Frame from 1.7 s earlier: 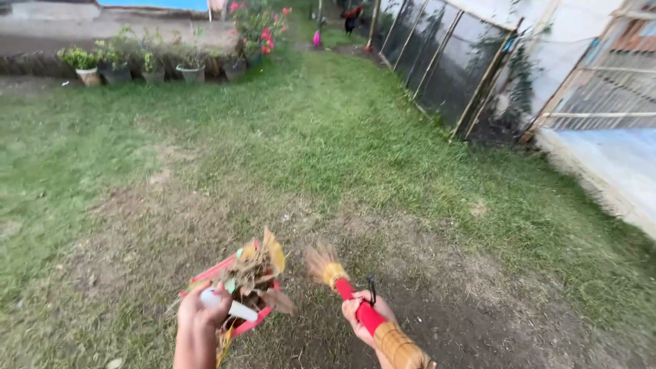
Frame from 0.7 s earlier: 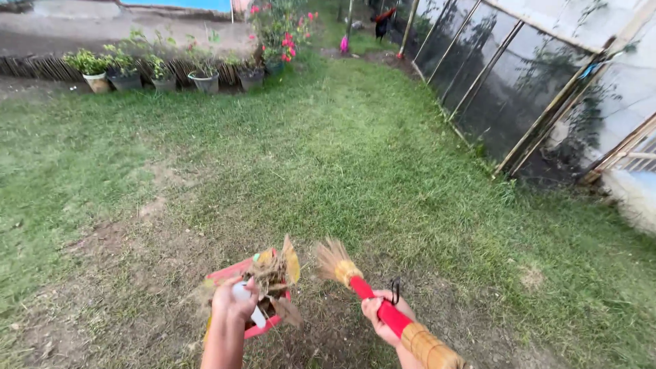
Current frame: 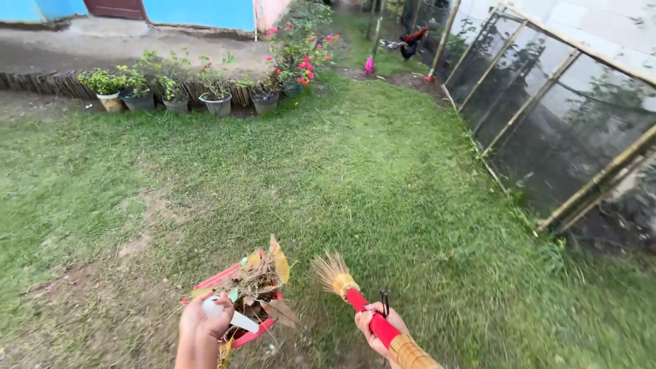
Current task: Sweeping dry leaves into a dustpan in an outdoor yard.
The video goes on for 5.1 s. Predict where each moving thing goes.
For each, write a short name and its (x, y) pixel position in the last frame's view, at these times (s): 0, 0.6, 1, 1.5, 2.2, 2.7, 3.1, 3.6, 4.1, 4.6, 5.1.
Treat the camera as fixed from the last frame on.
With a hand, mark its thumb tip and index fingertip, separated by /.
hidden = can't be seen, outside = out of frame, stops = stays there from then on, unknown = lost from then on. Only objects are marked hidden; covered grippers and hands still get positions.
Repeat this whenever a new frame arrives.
stick broom with red handle: (361, 304) (353, 239) (330, 232) (350, 223) (393, 205) (395, 193) (407, 180) (389, 194) (394, 178) (417, 203) (414, 193)
red dustpan with white handle, full of dry leaves: (241, 295) (243, 258) (239, 238) (242, 233) (261, 208) (269, 201) (276, 193) (277, 191) (276, 188) stops
left hand: (210, 293)/(221, 296) (217, 259)/(226, 260) (214, 246)/(222, 247) (215, 241)/(222, 244) (237, 217)/(246, 222) (248, 205)/(253, 209) (254, 195)/(259, 199) (255, 197)/(260, 200) (258, 191)/(261, 194) (255, 184)/(260, 187) (251, 189)/(256, 192)
right hand: (371, 305)/(362, 311) (361, 243)/(358, 249) (338, 242)/(337, 246) (355, 233)/(358, 235) (410, 214)/(410, 213) (412, 200)/(405, 201) (416, 189)/(417, 185) (402, 202)/(401, 201) (405, 194)/(400, 186) (428, 215)/(429, 214) (419, 202)/(421, 202)

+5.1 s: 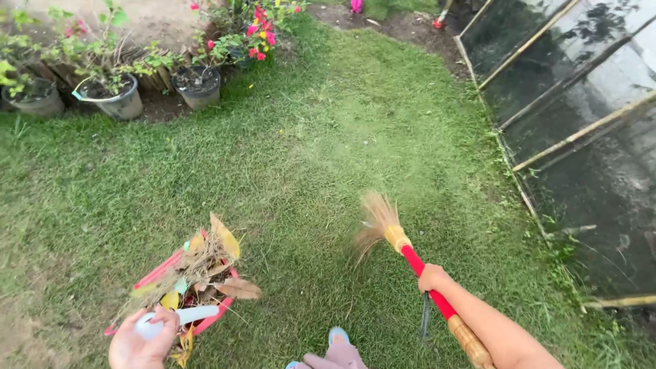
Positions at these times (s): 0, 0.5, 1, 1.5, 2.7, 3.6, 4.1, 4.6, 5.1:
stick broom with red handle: (416, 262) (349, 265) (356, 222) (393, 260) (380, 179) (350, 209) (363, 193) (315, 206) (346, 171)
red dustpan with white handle, full of dry leaves: (192, 282) (163, 283) (145, 281) (191, 257) (227, 222) (218, 211) (216, 197) (214, 203) (213, 195)
left hand: (143, 310)/(156, 309) (106, 322)/(124, 318) (96, 322)/(109, 318) (145, 282)/(159, 282) (190, 241)/(202, 243) (178, 224)/(189, 228) (177, 213)/(188, 217) stops
right hand: (423, 283)/(426, 277) (373, 296)/(365, 283) (364, 250)/(364, 237) (415, 273)/(406, 267) (385, 207)/(384, 189) (358, 232)/(354, 219) (364, 213)/(368, 202) (324, 219)/(319, 214) (348, 193)/(345, 180)

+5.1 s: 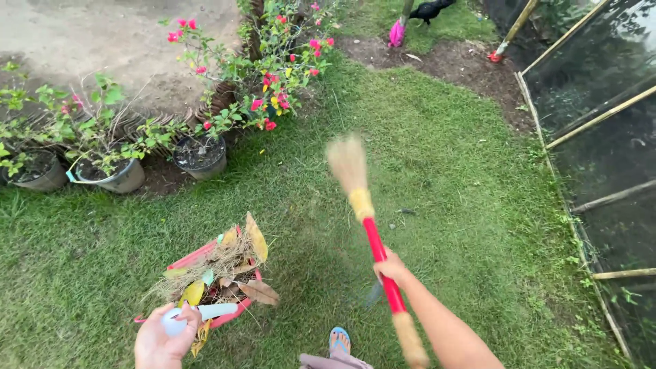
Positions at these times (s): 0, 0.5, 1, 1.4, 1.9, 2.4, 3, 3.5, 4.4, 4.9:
stick broom with red handle: (375, 242) (412, 246) (357, 249) (360, 237) (329, 222) (330, 196) (331, 202) (360, 192) (399, 219) (453, 277)
red dustpan with white handle, full of dry leaves: (216, 277) (230, 258) (230, 241) (190, 238) (178, 238) (176, 221) (197, 211) (225, 204) (268, 194) (275, 187)
small yellow leaf: (261, 152) (261, 152) (261, 152) (261, 152) (261, 152) (261, 152) (290, 129) (333, 90) stops
left hand: (170, 304)/(183, 305) (185, 284)/(198, 286) (168, 273)/(189, 274) (139, 272)/(157, 272) (129, 258)/(143, 260) (123, 242)/(140, 246) (150, 226)/(162, 229) (189, 215)/(200, 220) (231, 191)/(237, 196) (237, 186)/(245, 193)
right hand: (375, 271)/(374, 251) (418, 275)/(417, 262) (369, 276)/(361, 253) (364, 259)/(364, 254) (334, 245)/(332, 235) (329, 215)/(331, 211) (333, 219)/(334, 214) (361, 218)/(361, 204) (397, 225)/(396, 228) (436, 283)/(438, 285)

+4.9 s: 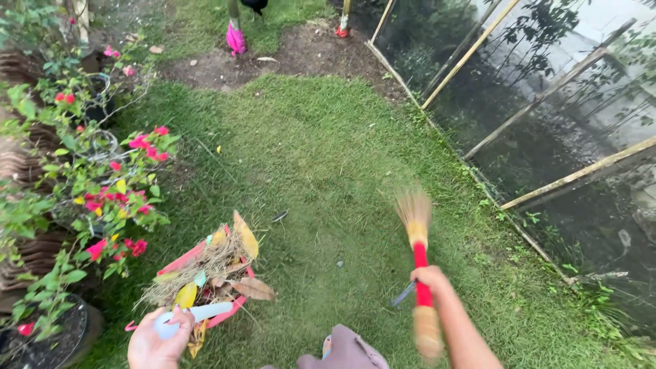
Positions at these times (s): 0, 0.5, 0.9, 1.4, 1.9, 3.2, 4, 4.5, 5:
stick broom with red handle: (420, 261) (354, 235) (429, 241) (363, 226) (417, 222) (415, 177) (349, 177) (351, 190) (305, 116)
red dustpan with white handle, full of dry leaves: (208, 279) (223, 258) (234, 232) (246, 200) (239, 191) hidden (205, 198) (192, 210) (195, 206)
left hand: (160, 309)/(175, 308) (176, 276)/(190, 276) (186, 243)/(199, 245) (203, 206)/(216, 212) (202, 197)/(213, 200) unknown
right hand: (410, 275)/(412, 275) (357, 255)/(358, 254) (421, 264)/(424, 261) (363, 243)/(365, 242) (409, 239)/(412, 239) (408, 198)/(411, 198) (358, 201)/(357, 194) (358, 214)/(360, 214) (321, 138)/(319, 135)

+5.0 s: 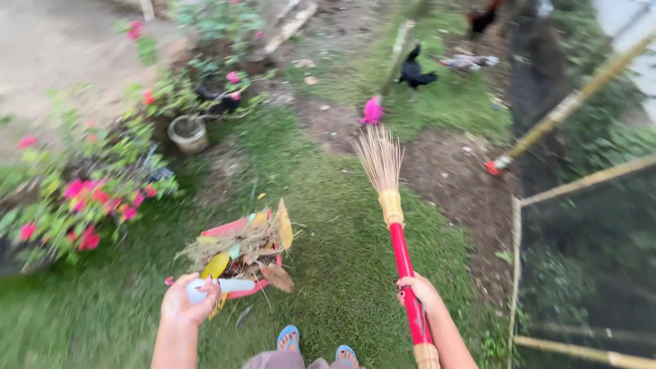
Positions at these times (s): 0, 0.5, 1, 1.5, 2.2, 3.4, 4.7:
stick broom with red handle: (401, 249) (347, 268) (310, 332) (336, 279) (324, 273) (203, 263) (242, 269)
red dustpan with white handle, full of dry leaves: (241, 255) (181, 306) outside outside outside outside outside
left hand: (194, 275)/(209, 280) outside/(143, 362) outside outside outside outside outside
right hand: (398, 284)/(399, 278) (360, 294)/(362, 290) (338, 337)/(334, 334) (362, 320)/(356, 310) (357, 323)/(350, 308) (196, 266)/(200, 270) (259, 256)/(251, 273)

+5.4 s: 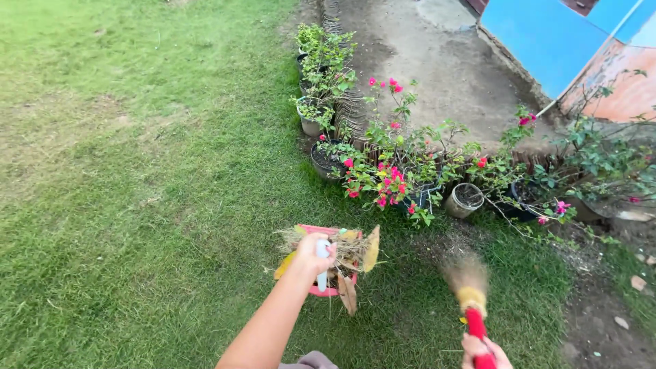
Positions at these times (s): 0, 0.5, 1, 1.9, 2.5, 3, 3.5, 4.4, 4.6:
stick broom with red handle: (474, 316) (482, 333) (454, 331) outside outside outside outside outside outside
red dustpan with white handle, full of dry leaves: (328, 260) (345, 264) (361, 278) (429, 313) (418, 317) (424, 346) outside outside (446, 365)
left hand: (325, 236)/(327, 238) (345, 239)/(350, 243) (363, 252)/(366, 259) (402, 286)/(401, 295) (376, 297)/(379, 310) (376, 324)/(376, 336) (410, 341)/(408, 340) (429, 354)/(426, 342) (430, 356)/(426, 344)
right hand: (483, 350)/(477, 352) (434, 308)/(425, 311) outside outside outside outside outside outside outside

